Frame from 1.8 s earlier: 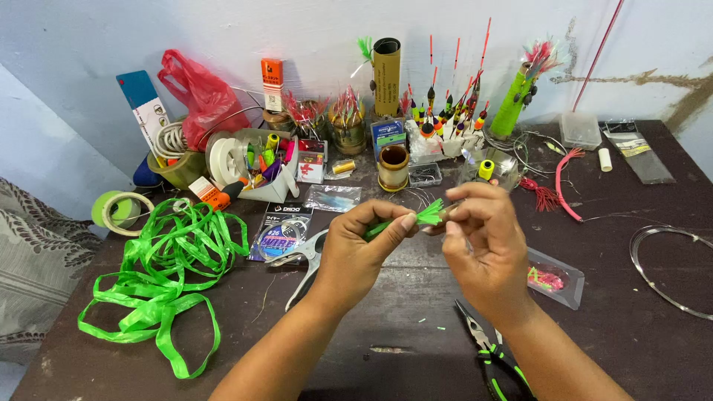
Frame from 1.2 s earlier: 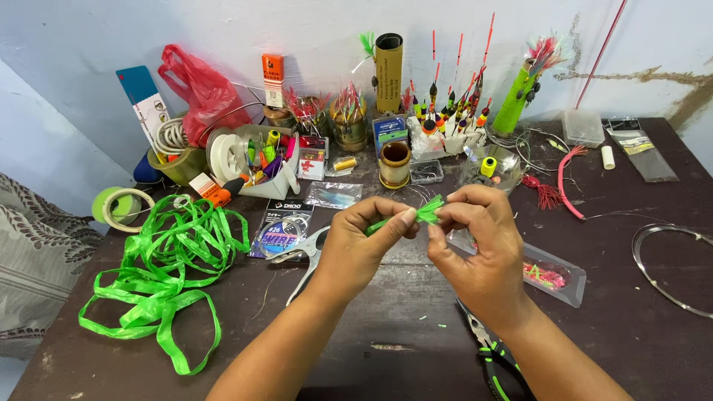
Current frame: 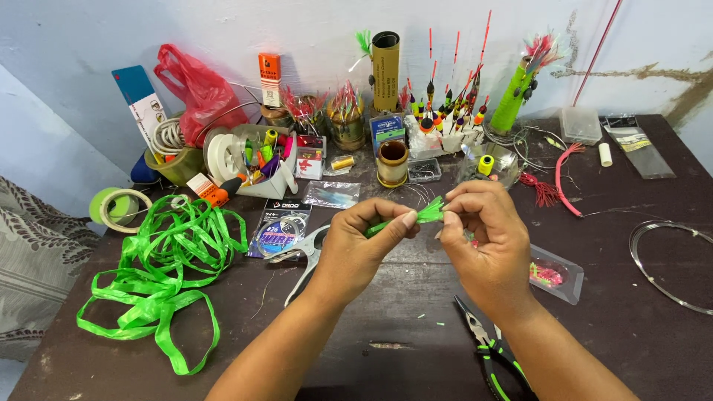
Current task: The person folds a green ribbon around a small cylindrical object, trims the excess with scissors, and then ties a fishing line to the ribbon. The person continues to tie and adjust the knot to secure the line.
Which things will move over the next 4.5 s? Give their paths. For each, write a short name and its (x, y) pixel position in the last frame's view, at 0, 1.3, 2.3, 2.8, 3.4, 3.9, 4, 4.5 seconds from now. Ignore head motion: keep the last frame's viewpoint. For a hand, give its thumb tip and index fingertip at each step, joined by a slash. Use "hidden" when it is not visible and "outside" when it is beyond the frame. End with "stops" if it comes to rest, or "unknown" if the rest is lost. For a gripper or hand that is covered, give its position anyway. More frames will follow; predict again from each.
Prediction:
right hand: (449, 212)/(449, 212) (432, 218)/(435, 217) (434, 219)/(446, 211) (445, 216)/(451, 208) (466, 211)/(472, 207) (450, 221)/(449, 216) stops

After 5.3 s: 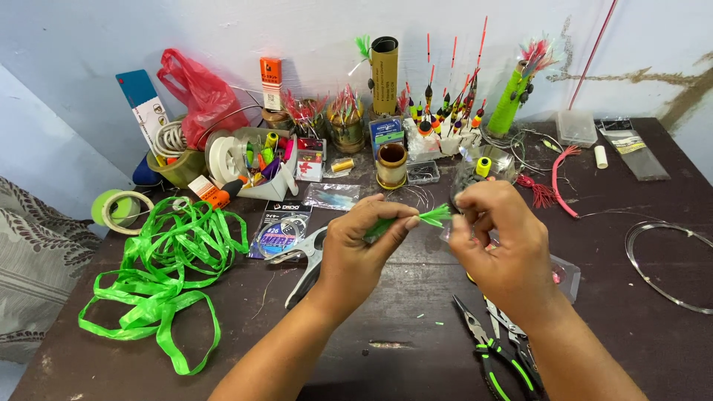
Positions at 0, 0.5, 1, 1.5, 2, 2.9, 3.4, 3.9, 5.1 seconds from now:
small green ribbon tuft: (417, 218) (417, 221) (400, 228) (397, 225) (394, 225) (395, 229) (381, 228) (379, 227) (401, 223)
left hand: (414, 225)/(416, 215) (421, 219)/(418, 212) (424, 224)/(424, 217) (420, 221)/(420, 213) (412, 222)/(414, 213) (413, 232)/(422, 216) (413, 231)/(416, 225) (406, 225)/(410, 225) (419, 253)/(417, 212)
right hand: (460, 220)/(461, 202) (420, 245)/(421, 190) (426, 224)/(424, 213) (437, 224)/(431, 216) (432, 225)/(431, 216) (418, 237)/(406, 233) (412, 233)/(403, 227) (409, 231)/(400, 234) (421, 228)/(414, 218)

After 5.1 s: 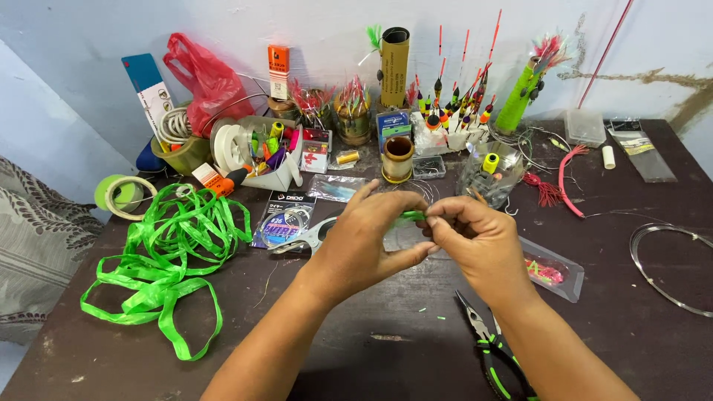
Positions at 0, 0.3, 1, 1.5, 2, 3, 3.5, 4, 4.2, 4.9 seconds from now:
small green ribbon tuft: (411, 216) (399, 216) (408, 217) (397, 221) (396, 222) (402, 224) (395, 220) (388, 226) (408, 221) (351, 213)
clear plastic tray of pink and green clippings: (545, 270) (545, 270) (545, 270) (545, 270) (545, 270) (545, 270) (545, 270) (545, 270) (545, 270) (509, 250)
left hand: (428, 248)/(429, 206) (420, 216)/(424, 209) (414, 217)/(413, 214) (417, 222)/(419, 220) (421, 227)/(422, 221) (424, 222)/(426, 214) (426, 221)/(427, 215) (422, 229)/(423, 227) (420, 227)/(421, 223) (362, 211)/(359, 216)
right hand: (430, 222)/(424, 212) (428, 218)/(423, 209) (425, 232)/(434, 190) (428, 224)/(424, 209) (435, 224)/(433, 214) (425, 225)/(420, 216) (430, 220)/(429, 213) (426, 231)/(422, 221) (452, 236)/(449, 188) (531, 292)/(536, 220)

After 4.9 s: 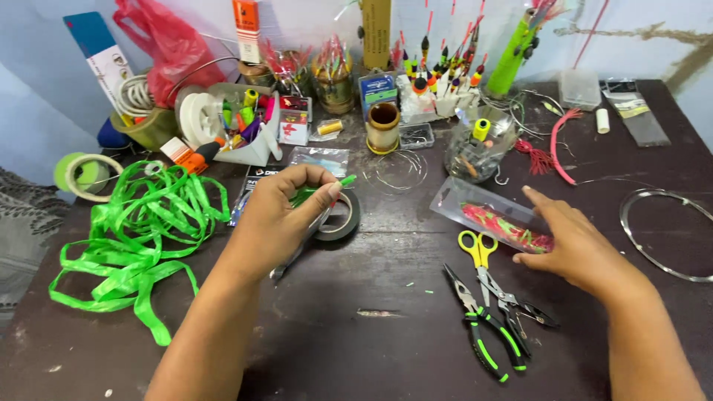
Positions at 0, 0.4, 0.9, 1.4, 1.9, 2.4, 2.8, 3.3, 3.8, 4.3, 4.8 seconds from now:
small green ribbon tuft: (325, 189) (347, 196) (355, 193) (354, 195) (358, 201) (370, 201) (382, 206) (385, 205) (387, 205) (388, 205) (391, 209)
clear plastic tray of pink and green clippings: (497, 223) (377, 268) (369, 268) stops
yellow-handled scissors: (480, 261) (480, 261) (480, 261) (480, 261) (470, 258) (475, 261) (425, 267) stops
green and black long-nose pliers: (477, 315) (477, 315) (477, 315) (519, 312) (521, 339) stops
left hand: (337, 187)/(335, 193) (360, 194)/(359, 200) (368, 191)/(365, 199) (365, 193)/(364, 200) (372, 202)/(368, 212) (370, 198)/(376, 207) (385, 199)/(391, 206) (387, 204)/(391, 211) stops
right hand: (518, 264)/(525, 190) (413, 302)/(393, 230) (468, 291)/(488, 270) (505, 316)/(519, 286) (496, 259)/(459, 240) (499, 257)/(470, 243) (440, 228)/(432, 221) (400, 210)/(390, 203) (396, 213)/(394, 205) (395, 209)/(396, 205) (398, 205)/(399, 209)

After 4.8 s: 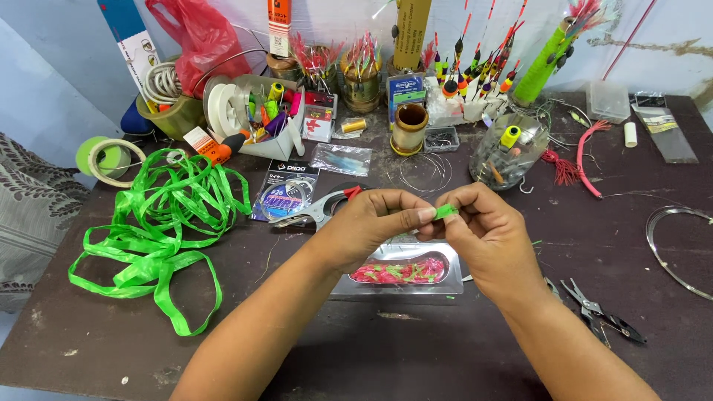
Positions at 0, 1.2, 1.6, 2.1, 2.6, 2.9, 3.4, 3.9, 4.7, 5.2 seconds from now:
small green ribbon tuft: (432, 215) (404, 220) (401, 217) (414, 216) (417, 214) (413, 214) (421, 227) (426, 261) (420, 267) (412, 270)
yellow-handled scissors: (469, 277) (469, 277) (469, 277) (469, 277) (508, 268) (512, 270) (518, 270) (439, 305) (431, 297) (422, 301)
left hand: (432, 213)/(435, 214) (429, 221)/(429, 217) (432, 220)/(435, 212) (428, 218)/(430, 214) (420, 213)/(420, 218) (417, 210)/(417, 220) (423, 227)/(427, 229) (428, 263)/(427, 264) (419, 270)/(421, 271) (409, 273)/(409, 276)
right hand: (440, 211)/(440, 215) (437, 221)/(433, 207) (433, 223)/(430, 216) (446, 223)/(437, 206) (527, 274)/(508, 254) (528, 277)/(519, 266) (507, 282)/(506, 250) (426, 331)/(421, 307) (418, 322)/(413, 301) (407, 318)/(405, 310)

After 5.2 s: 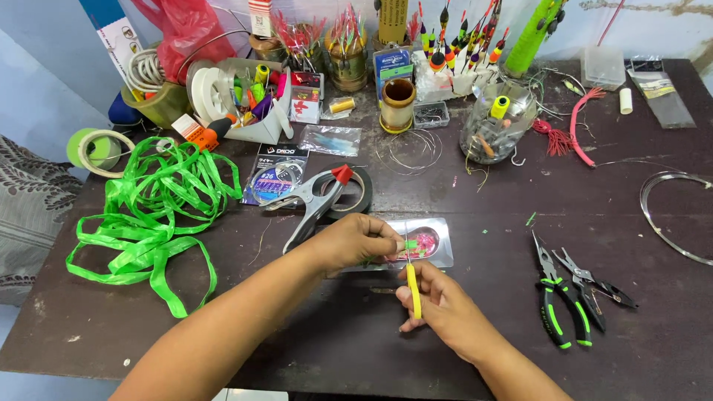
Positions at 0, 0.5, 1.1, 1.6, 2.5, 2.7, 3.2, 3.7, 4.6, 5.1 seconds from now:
small green ribbon tuft: (402, 245) (398, 249) (397, 248) (398, 249) (396, 251) (397, 249) (397, 249) (397, 251) (400, 251) (387, 238)
yellow-handled scissors: (411, 274) (406, 278) (405, 282) (408, 278) (406, 277) (407, 277) (406, 280) (408, 280) (409, 279) (437, 288)
left hand: (399, 249)/(399, 251) (396, 251)/(393, 255) (398, 250)/(392, 255) (393, 254)/(396, 257) (391, 254)/(395, 256) (392, 251)/(396, 255) (392, 249)/(396, 251) (390, 255)/(396, 258) (393, 252)/(398, 254) (395, 231)/(394, 236)
right hand: (398, 291)/(396, 284) (392, 294)/(397, 296) (392, 302)/(395, 304) (393, 295)/(398, 300) (393, 297)/(394, 298) (396, 310)/(396, 296) (392, 299)/(397, 303) (393, 306)/(398, 299) (394, 298)/(400, 304) (422, 303)/(420, 285)

